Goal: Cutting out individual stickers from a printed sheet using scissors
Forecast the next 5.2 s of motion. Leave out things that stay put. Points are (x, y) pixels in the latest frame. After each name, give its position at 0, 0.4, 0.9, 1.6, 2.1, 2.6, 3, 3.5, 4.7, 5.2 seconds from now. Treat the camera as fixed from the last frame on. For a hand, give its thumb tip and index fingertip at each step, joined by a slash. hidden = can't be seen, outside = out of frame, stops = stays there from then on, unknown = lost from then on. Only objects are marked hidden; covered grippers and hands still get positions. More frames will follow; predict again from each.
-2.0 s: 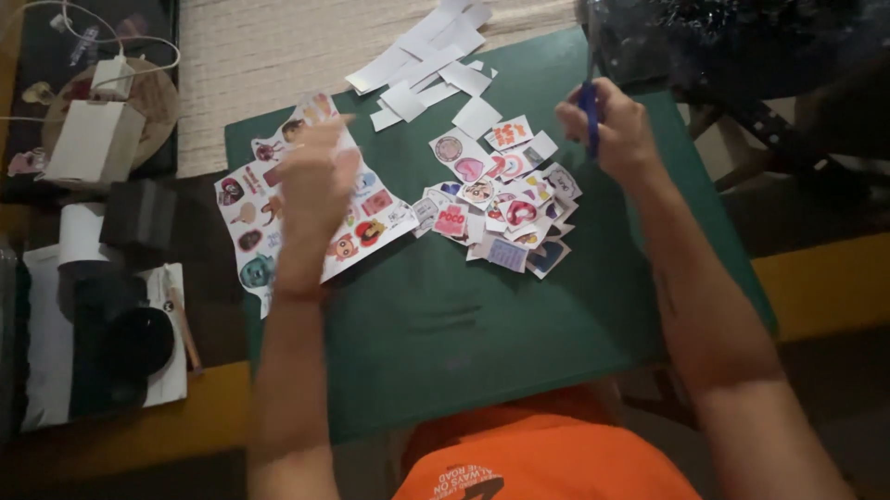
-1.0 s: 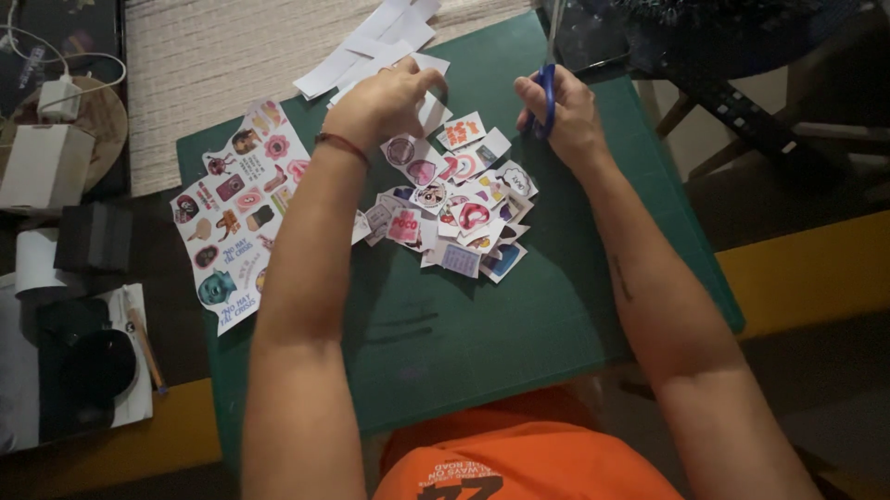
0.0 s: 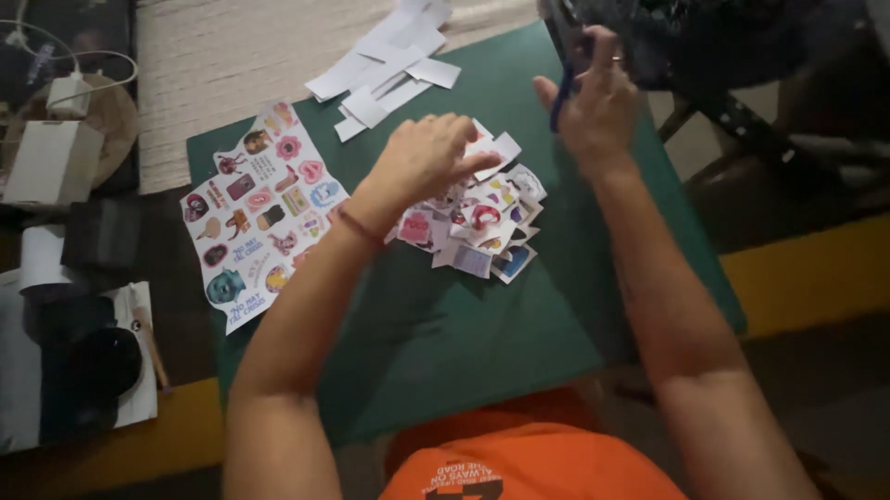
blue-handled scissors: (569, 67) (563, 7) (574, 8) (595, 14) (567, 12) (515, 111) (498, 131) (458, 202) (481, 160) (506, 129)
paper piece with round beige sticker: (423, 166) (423, 166) (417, 152) (387, 120) (394, 126) (425, 162) (421, 161) (384, 148) (424, 180) (446, 198)
left hand: (498, 155)/(467, 142) (400, 170)/(396, 149) (420, 160)/(400, 132) (379, 125)/(368, 131) (389, 138)/(397, 146) (423, 181)/(436, 196) (419, 179)/(427, 200) (385, 162)/(403, 183) (423, 185)/(427, 192) (309, 166)/(298, 145)
right hand: (535, 73)/(584, 36) (550, 37)/outside (548, 25)/outside (558, 55)/outside (528, 43)/outside (472, 160)/(484, 135) (468, 180)/(483, 153) (448, 240)/(469, 237) (461, 194)/(482, 208) (483, 161)/(500, 163)

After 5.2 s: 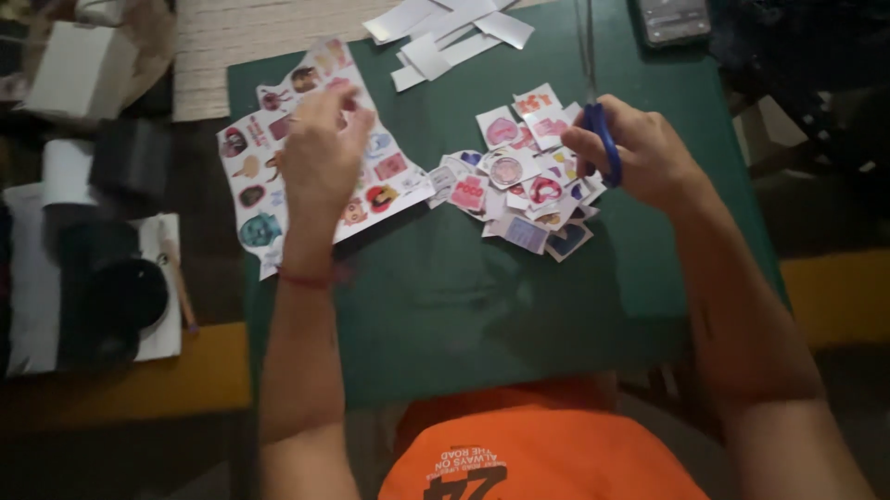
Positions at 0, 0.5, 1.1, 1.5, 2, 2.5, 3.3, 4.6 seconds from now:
blue-handled scissors: (592, 106) (597, 100) (602, 101) (586, 108) (593, 102) (583, 107) (610, 84) (545, 150)
large printed sticker sheet: (313, 164) (313, 164) (313, 164) (316, 162) (284, 158) (358, 48) (409, 64) (367, 45)
bunch of white paper strips: (448, 28) (448, 28) outside outside outside outside hidden hidden
left hand: (370, 118)/(362, 94) (468, 140)/(456, 100) (436, 64)/(433, 36) (307, 129)/(258, 102) (256, 123)/(245, 102) (278, 68)/(279, 95) (372, 172)/(389, 126) (364, 121)/(353, 102)
right hand: (563, 137)/(575, 142) (565, 133)/(578, 133) (567, 133)/(579, 130) (556, 143)/(567, 138) (557, 138)/(566, 133) (559, 141)/(558, 147) (573, 131)/(579, 106) (529, 199)/(535, 180)

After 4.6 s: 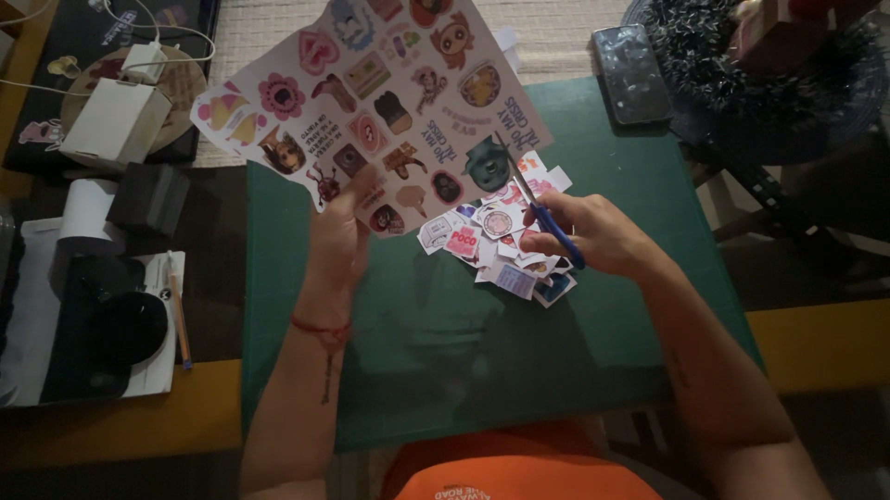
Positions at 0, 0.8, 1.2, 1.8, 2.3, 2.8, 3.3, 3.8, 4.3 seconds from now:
left hand: (374, 173)/(364, 156) (385, 208)/(366, 165) (385, 208)/(373, 174) (365, 206)/(363, 175) (376, 205)/(373, 173) (385, 202)/(378, 179) (381, 200)/(375, 170) (380, 206)/(379, 179) (383, 204)/(375, 170)

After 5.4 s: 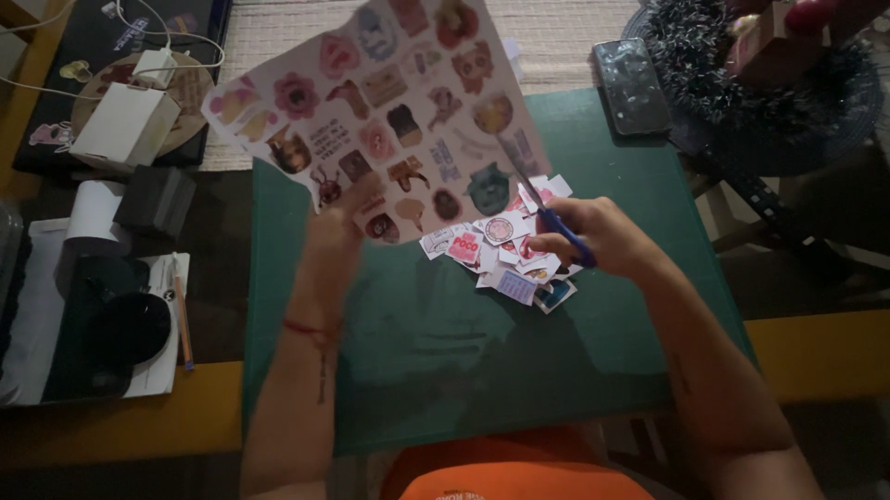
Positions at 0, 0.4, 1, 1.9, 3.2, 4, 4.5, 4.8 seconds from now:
blue-handled scissors: (542, 210) (541, 207) (541, 224) (538, 222) (574, 235) (581, 225) (576, 193) (573, 183)
large printed sticker sheet: (394, 125) (407, 129) (399, 136) (414, 142) (458, 145) (457, 140) (464, 156) (468, 156)
left hand: (371, 209)/(370, 179) (378, 210)/(371, 175) (363, 206)/(364, 188) (391, 207)/(385, 179) (443, 196)/(429, 169) (436, 212)/(434, 192) (410, 238)/(411, 208) (409, 231)/(419, 204)
right hand: (527, 249)/(539, 243) (525, 247)/(531, 240) (534, 269)/(546, 256) (524, 267)/(536, 254) (534, 240)/(555, 256) (544, 227)/(557, 238) (532, 223)/(548, 224) (538, 219)/(547, 217)

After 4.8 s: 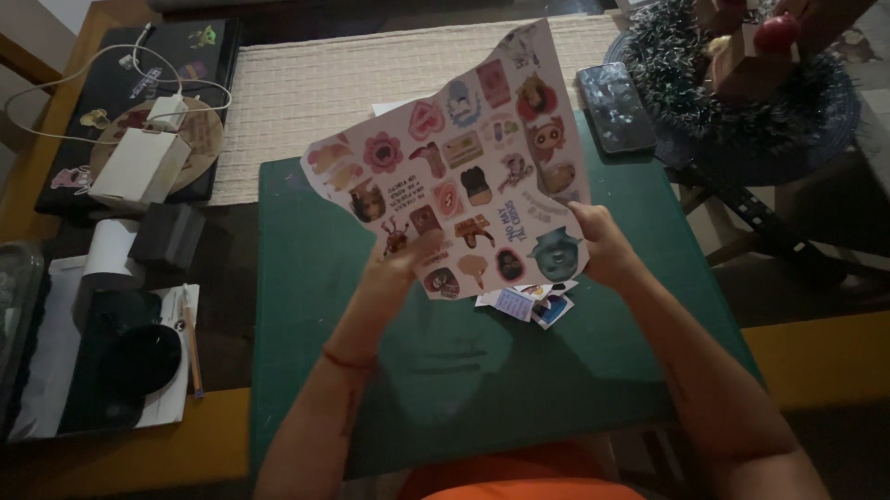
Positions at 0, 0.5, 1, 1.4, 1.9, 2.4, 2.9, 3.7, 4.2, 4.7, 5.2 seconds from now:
blue-handled scissors: (562, 203) (558, 206) (560, 205) (565, 208) (574, 215) (577, 215) (573, 196) (560, 199) (562, 191) (527, 239) (518, 247)
large printed sticker sheet: (463, 181) (475, 196) (475, 197) (481, 205) (487, 211) (491, 213) (488, 224) (471, 232) (449, 214) (362, 157) (388, 164)
left hand: (410, 255)/(418, 229) (456, 249)/(449, 203) (452, 244)/(449, 201) (448, 250)/(452, 214) (443, 260)/(451, 236) (456, 265)/(462, 235) (460, 267)/(469, 236) (453, 258)/(457, 237) (437, 242)/(433, 228) (367, 203)/(371, 205) (405, 203)/(397, 195)
right hand: (531, 239)/(539, 236) (532, 244)/(547, 247) (532, 241)/(547, 242) (536, 233)/(553, 249) (542, 230)/(564, 247) (550, 225)/(571, 236) (548, 218)/(564, 243) (536, 218)/(551, 228) (540, 211)/(550, 221) (515, 273)/(527, 272) (509, 285)/(514, 274)

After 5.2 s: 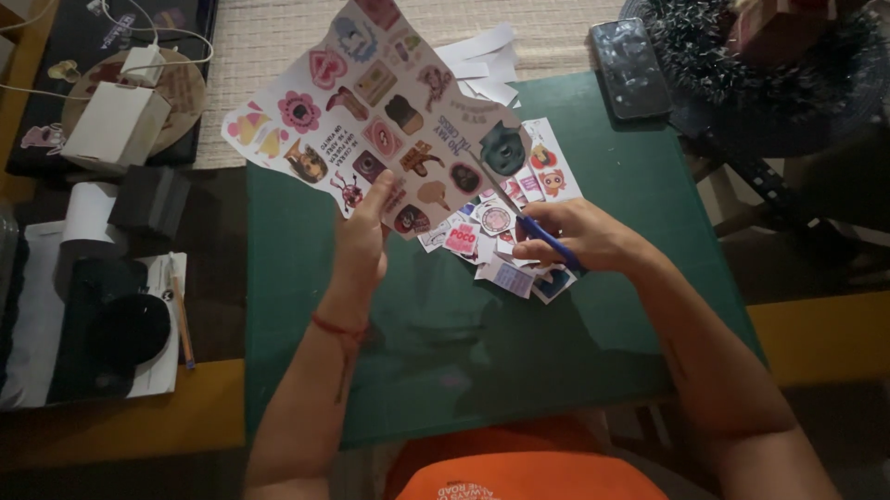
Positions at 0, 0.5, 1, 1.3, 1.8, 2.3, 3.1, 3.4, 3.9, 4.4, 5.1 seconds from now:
blue-handled scissors: (523, 218) (526, 216) (525, 212) (531, 200) (543, 195) (541, 198) (530, 202) (525, 206) (528, 207) (525, 211) (521, 229)
large printed sticker sheet: (385, 125) (385, 122) (407, 129) (421, 129) (433, 142) (432, 149) (399, 120) (404, 121) (414, 126) (409, 130) (417, 154)
left hand: (404, 168)/(395, 160) (398, 160)/(389, 151) (413, 178)/(404, 169) (430, 193)/(427, 183) (459, 225)/(462, 200) (441, 243)/(462, 211) (407, 186)/(410, 184) (419, 189)/(409, 185) (403, 215)/(393, 185) (372, 209)/(390, 182) (417, 201)/(416, 162)
right hand: (513, 257)/(518, 246) (518, 253)/(527, 245) (516, 252)/(523, 241) (509, 239)/(514, 233) (513, 227)/(522, 240) (510, 223)/(520, 242) (515, 233)/(530, 237) (515, 239)/(527, 240) (512, 238)/(528, 241) (515, 244)/(524, 242) (511, 265)/(516, 254)

